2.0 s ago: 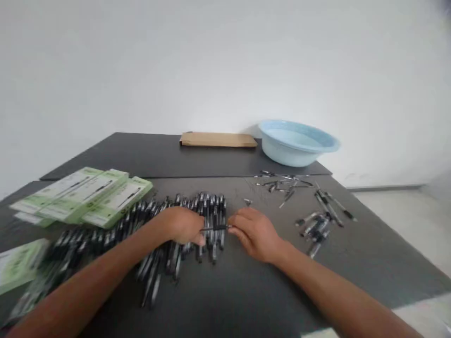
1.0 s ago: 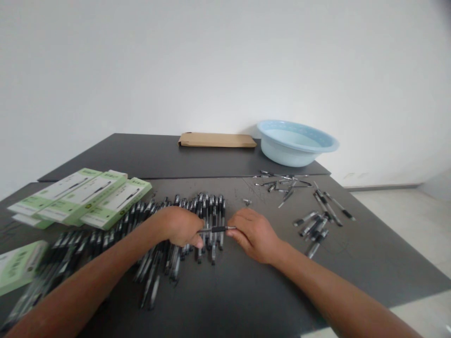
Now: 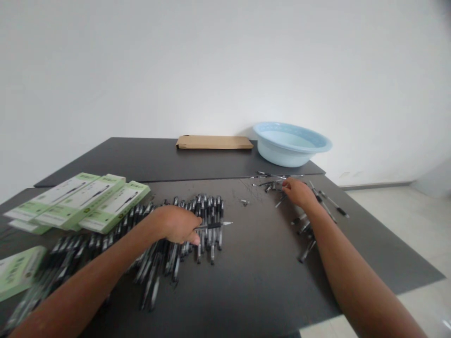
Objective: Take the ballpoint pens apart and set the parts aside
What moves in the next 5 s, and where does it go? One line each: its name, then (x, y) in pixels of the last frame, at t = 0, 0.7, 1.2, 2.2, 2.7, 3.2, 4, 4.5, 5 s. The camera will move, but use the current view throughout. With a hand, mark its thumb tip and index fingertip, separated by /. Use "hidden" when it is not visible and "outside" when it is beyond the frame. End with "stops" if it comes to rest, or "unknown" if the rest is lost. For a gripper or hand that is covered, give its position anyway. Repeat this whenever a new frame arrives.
clear and black pen cap: hidden (283, 178) (243, 215) (236, 223) (233, 224) (229, 225) (231, 225) (236, 230) (226, 227)
right hand: (284, 188)/(283, 186) (287, 177)/(287, 174) (245, 218)/(238, 217) (234, 229)/(226, 225) (231, 230)/(225, 227) (229, 231)/(224, 228) (230, 231)/(225, 229) (229, 238)/(224, 231) (227, 232)/(225, 228)

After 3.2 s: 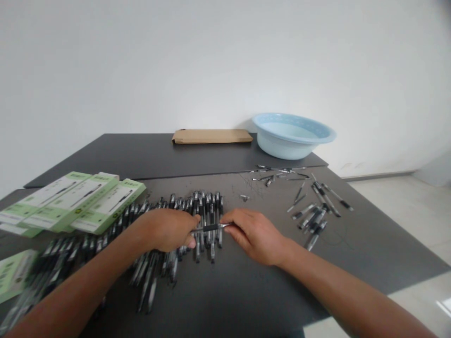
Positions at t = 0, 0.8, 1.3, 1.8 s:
left hand: (191, 242)/(198, 224) (190, 239)/(199, 217) (195, 243)/(203, 227) (204, 249)/(209, 215)

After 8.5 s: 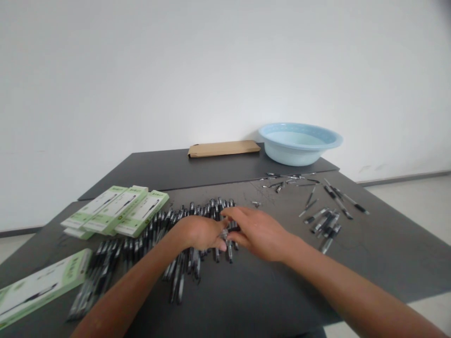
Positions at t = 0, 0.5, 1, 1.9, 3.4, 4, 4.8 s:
clear pen with black grip: (225, 231) (223, 236) (222, 240) stops
bunch of loose pen parts: (327, 218) (327, 214) (323, 215) (315, 213) hidden (272, 193) (275, 193)
right hand: (230, 238)/(223, 220) (329, 176)/(331, 174) (310, 190)/(313, 183) (327, 229)/(322, 201) unknown

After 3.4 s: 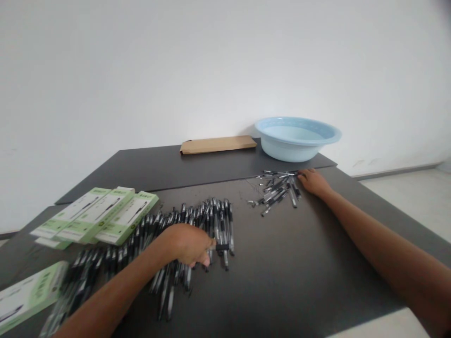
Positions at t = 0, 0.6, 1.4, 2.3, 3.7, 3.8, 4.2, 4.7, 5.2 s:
left hand: (204, 263)/(212, 258) (205, 265)/(211, 258) (205, 261)/(210, 256) (206, 254)/(212, 239) (204, 257)/(211, 249) stops

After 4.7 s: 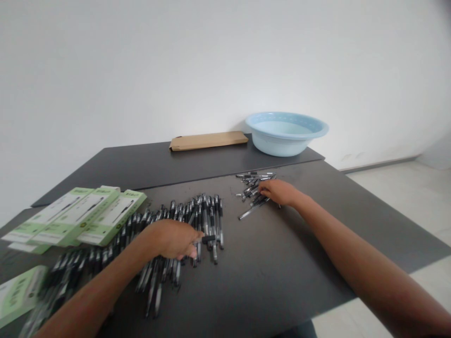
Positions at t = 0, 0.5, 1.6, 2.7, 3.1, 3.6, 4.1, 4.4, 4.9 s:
clear pen with black grip: (201, 239) (201, 240) (202, 241) (198, 234) (192, 226) (191, 223) (190, 223) stops
thin black ink refill: hidden hidden hidden (250, 194) (231, 200) (230, 201) (228, 203) (228, 202) (222, 207)
left hand: (191, 254)/(202, 242) (192, 254)/(202, 243) (192, 256)/(200, 249) (190, 249)/(197, 234) (188, 239)/(195, 220) (188, 237)/(195, 219) unknown
right hand: (262, 193)/(260, 194) (260, 196)/(259, 194) (249, 199)/(249, 199) (256, 178)/(258, 178) (243, 183)/(248, 184) (247, 187)/(249, 187) (246, 188)/(248, 187) (245, 190)/(248, 190) (234, 204)/(238, 206)

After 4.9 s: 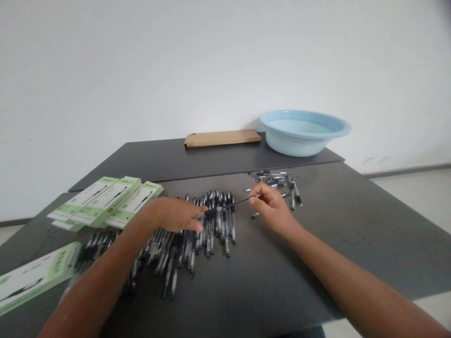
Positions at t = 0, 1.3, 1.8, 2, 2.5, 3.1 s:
left hand: (202, 228)/(207, 211) (202, 227)/(196, 227) (195, 223)/(186, 230) (195, 224)/(187, 230) (196, 227)/(189, 233) (200, 230)/(199, 231)
right hand: (250, 199)/(253, 201) (248, 198)/(248, 195) (257, 195)/(258, 195) (256, 194)/(255, 192) (250, 197)/(253, 200) (247, 204)/(249, 206)

